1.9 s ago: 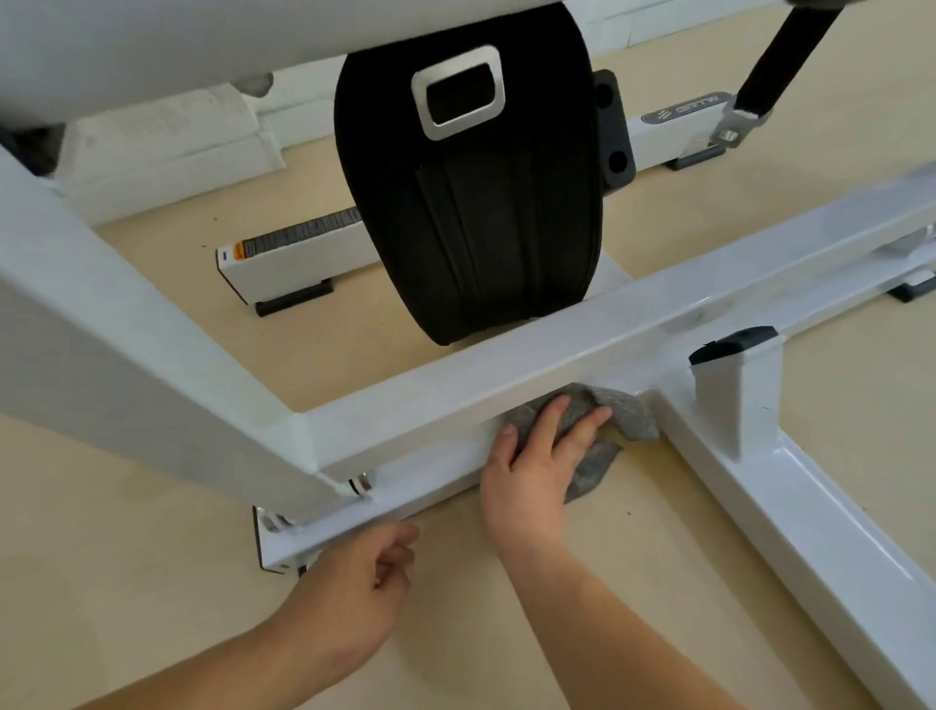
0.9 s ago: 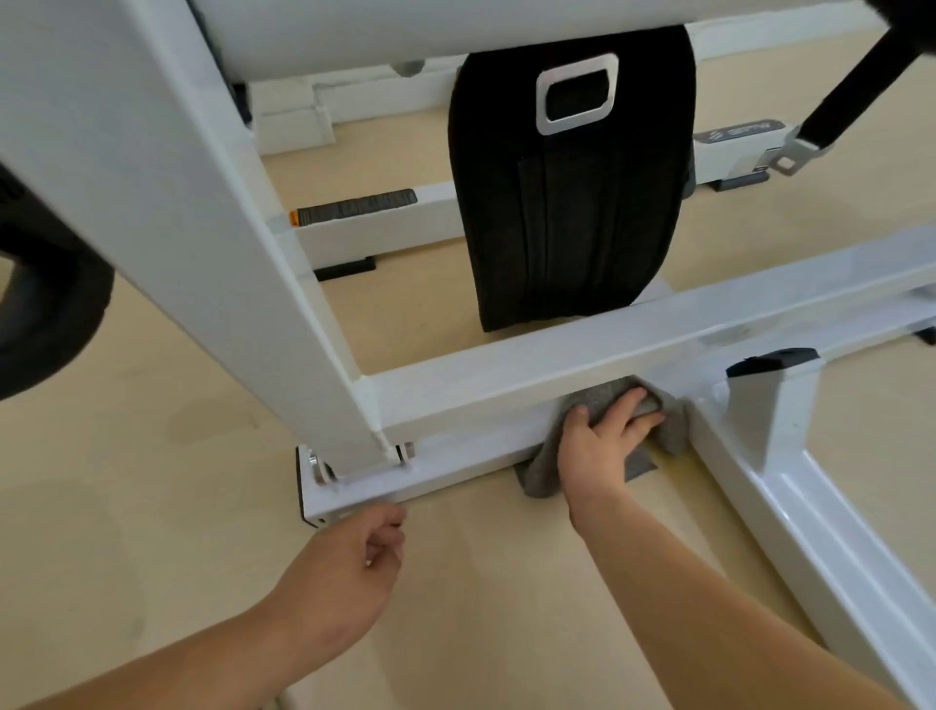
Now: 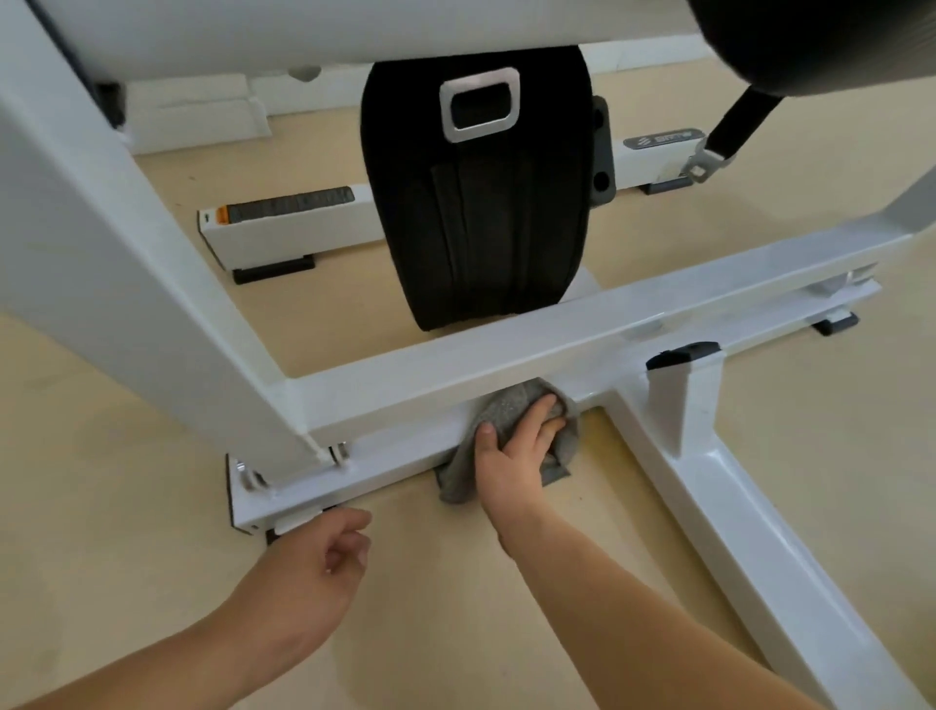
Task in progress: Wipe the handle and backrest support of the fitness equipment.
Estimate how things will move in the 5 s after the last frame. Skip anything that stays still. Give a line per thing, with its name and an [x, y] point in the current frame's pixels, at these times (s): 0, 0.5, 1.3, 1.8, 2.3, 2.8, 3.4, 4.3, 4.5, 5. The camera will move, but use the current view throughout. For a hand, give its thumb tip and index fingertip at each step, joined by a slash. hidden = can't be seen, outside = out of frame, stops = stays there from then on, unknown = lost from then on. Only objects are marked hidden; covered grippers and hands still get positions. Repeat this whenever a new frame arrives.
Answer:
gray cleaning cloth: [509, 427] [343, 495] [266, 539] [234, 479] [227, 490] [224, 475] [118, 629] hidden hidden hidden
left hand: [359, 559]/[375, 529] [241, 618]/[253, 578] [235, 537]/[236, 527] [235, 505]/[242, 439] [238, 518]/[235, 449] [240, 518]/[234, 437] [89, 531]/[124, 562] unknown
right hand: [486, 419]/[552, 394] [297, 494]/[377, 456] [372, 527]/[354, 478] [369, 485]/[331, 401] [324, 467]/[325, 393] [339, 461]/[327, 392] [317, 470]/[318, 415] unknown

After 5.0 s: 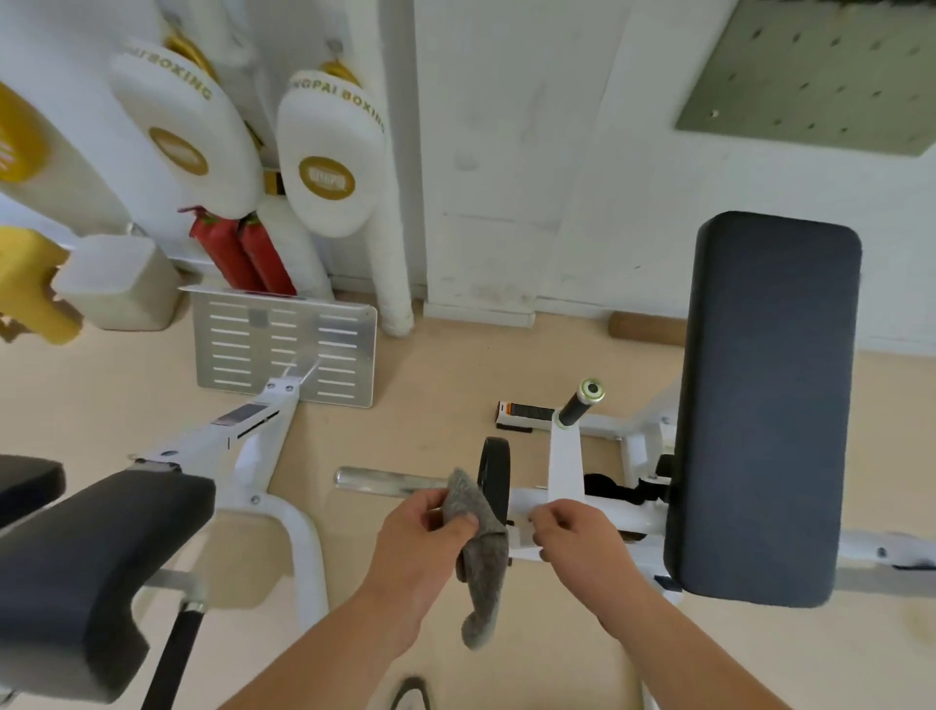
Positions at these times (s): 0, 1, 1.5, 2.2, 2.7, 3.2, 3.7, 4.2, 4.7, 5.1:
gray cleaning cloth: [481, 550] [565, 447] [578, 464] [576, 452] [577, 444] [574, 456] [556, 505] [512, 471] [511, 449] [489, 411]
left hand: [469, 516]/[467, 496] [576, 461]/[567, 444] [579, 477]/[565, 441] [589, 475]/[555, 441] [583, 456]/[553, 424] [577, 467]/[550, 433] [560, 521]/[552, 483] [519, 483]/[508, 455] [510, 440]/[507, 431] [498, 392]/[495, 384]
right hand: [538, 509]/[529, 534] [568, 366]/[576, 383] [564, 365]/[574, 384] [563, 372]/[563, 381] [567, 369]/[564, 382] [568, 365]/[566, 376] [570, 365]/[568, 377] [570, 369]/[569, 380] [571, 370]/[570, 380] [579, 385]/[570, 386]

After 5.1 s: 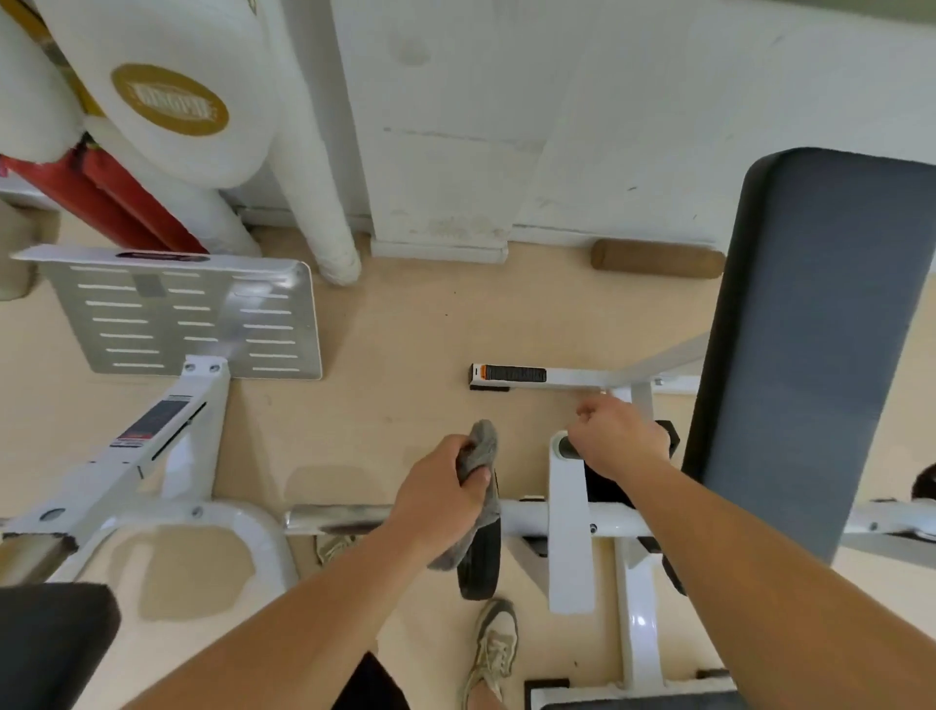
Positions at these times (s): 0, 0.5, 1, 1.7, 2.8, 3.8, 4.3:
gray cleaning cloth: [474, 490] [418, 450] [376, 373] [482, 341] [555, 300] [600, 284] [587, 322]
left hand: [485, 463]/[479, 443] [442, 457]/[423, 405] [362, 366]/[346, 305] [492, 285]/[493, 284] [573, 289]/[580, 290] [609, 277]/[616, 283] [584, 317]/[588, 321]
right hand: [591, 432]/[577, 425] [465, 368]/[451, 399] [394, 355]/[381, 357] [532, 327]/[522, 323] [625, 313]/[618, 308] [621, 303]/[620, 303] [582, 366]/[593, 374]

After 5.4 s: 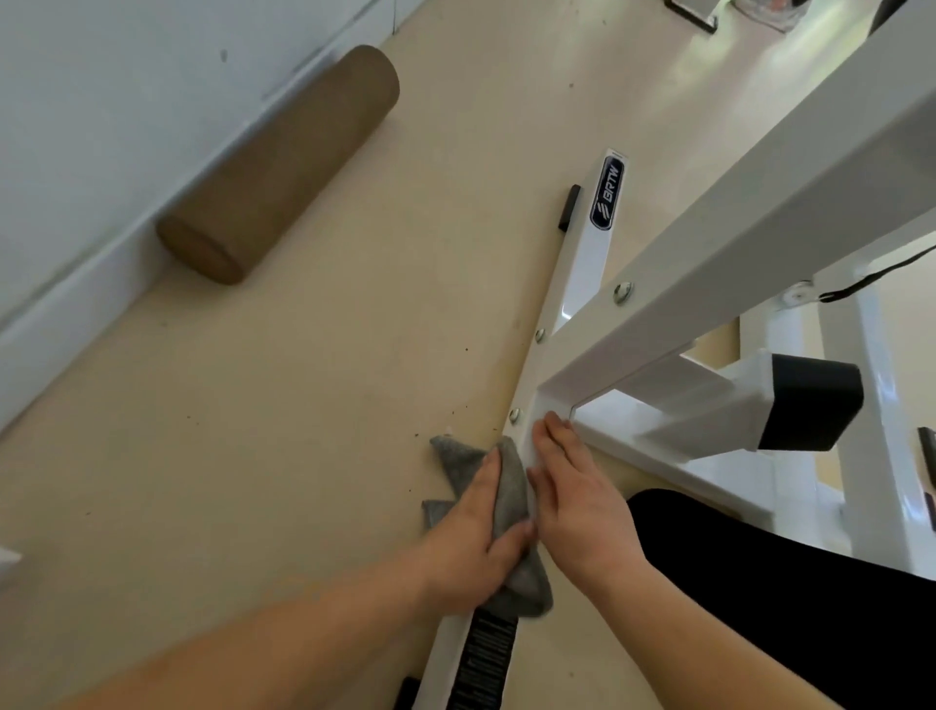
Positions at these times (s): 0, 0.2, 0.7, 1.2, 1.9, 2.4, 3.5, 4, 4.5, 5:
gray cleaning cloth: [497, 520] [508, 471] [517, 460] [502, 501] outside outside [441, 708] [492, 545] [495, 526] [605, 340]
left hand: [534, 521]/[497, 443] [544, 457]/[511, 403] [538, 441]/[519, 394] [531, 471]/[507, 426] outside/[421, 666] outside [463, 655]/[441, 587] [506, 502]/[484, 460] [520, 502]/[494, 450] [612, 294]/[623, 292]
right hand: [534, 466]/[537, 419] [545, 456]/[536, 420] [557, 433]/[540, 410] [529, 445]/[531, 419] [480, 566]/[516, 490] [478, 571]/[515, 496] [512, 515]/[524, 459] [554, 483]/[542, 439] [558, 498]/[544, 436] [688, 294]/[767, 182]

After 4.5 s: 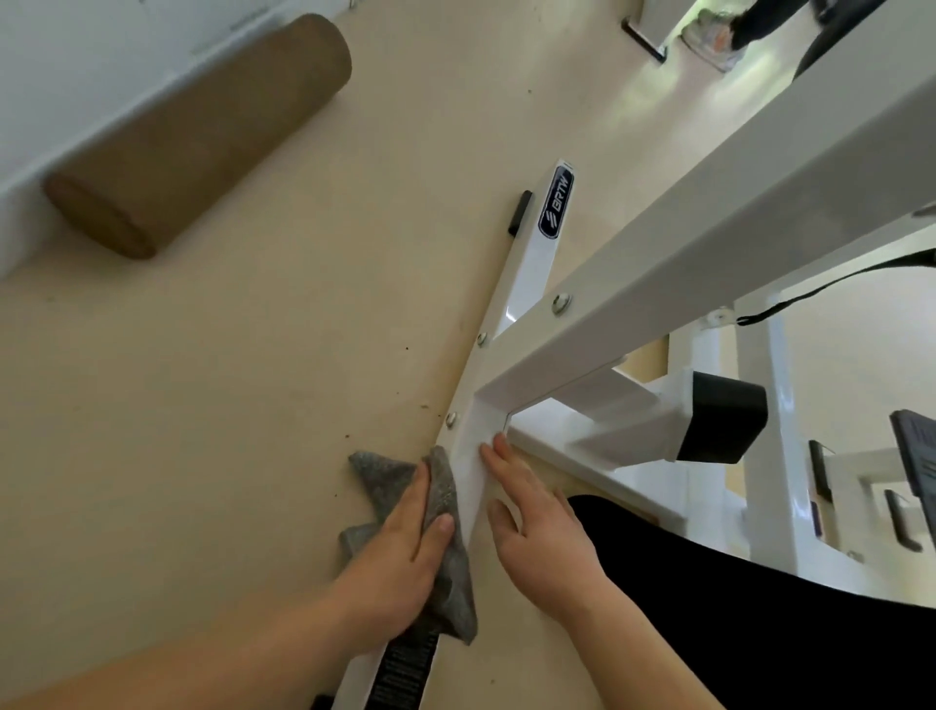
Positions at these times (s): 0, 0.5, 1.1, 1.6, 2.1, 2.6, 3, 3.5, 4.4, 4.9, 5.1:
gray cleaning cloth: [424, 534] [542, 351] [500, 391] [578, 350] [862, 155] [915, 97] [519, 500] [560, 569] [483, 488] [455, 511] [456, 488]
left hand: [451, 510]/[428, 455] [552, 305]/[563, 304] [501, 340]/[506, 340] [569, 276]/[570, 293] outside outside [499, 405]/[534, 436] [500, 476]/[530, 471] [397, 488]/[389, 457] [421, 470]/[410, 433] [427, 489]/[415, 444]
right hand: [489, 506]/[478, 443] [621, 313]/[699, 209] [612, 281]/[787, 202] [667, 320]/[772, 221] [762, 266]/outside [807, 293]/outside [575, 445]/[578, 394] [594, 525]/[586, 490] [454, 483]/[493, 441] [436, 508]/[498, 462] [440, 477]/[508, 442]

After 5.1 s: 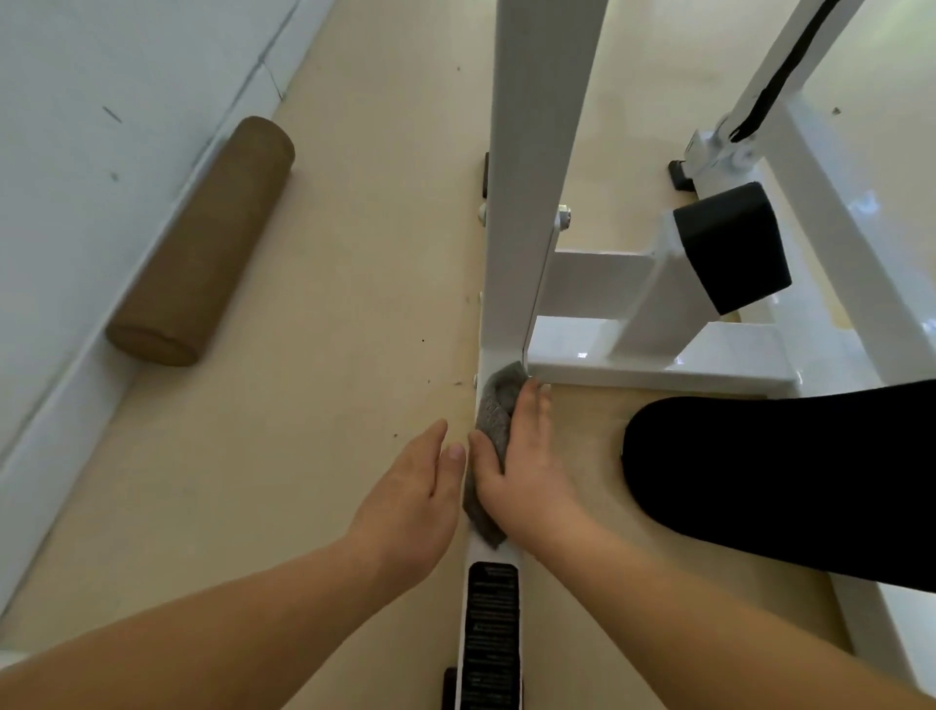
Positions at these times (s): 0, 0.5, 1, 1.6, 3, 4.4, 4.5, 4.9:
gray cleaning cloth: [494, 439] [505, 547] outside outside [542, 372] [669, 459] [718, 424] [690, 391]
left hand: [453, 446]/[440, 414] [443, 586]/[436, 527] [454, 661]/[446, 595] [450, 614]/[439, 554] [525, 466]/[520, 397] [539, 455]/[535, 390] [550, 449]/[554, 383] [534, 450]/[515, 420]
right hand: [471, 433]/[531, 378] [479, 534]/[533, 454] outside/[534, 650] outside/[527, 653] [534, 388]/[546, 332] [684, 424]/[660, 421] [741, 398]/[717, 392] [684, 357]/[691, 330]

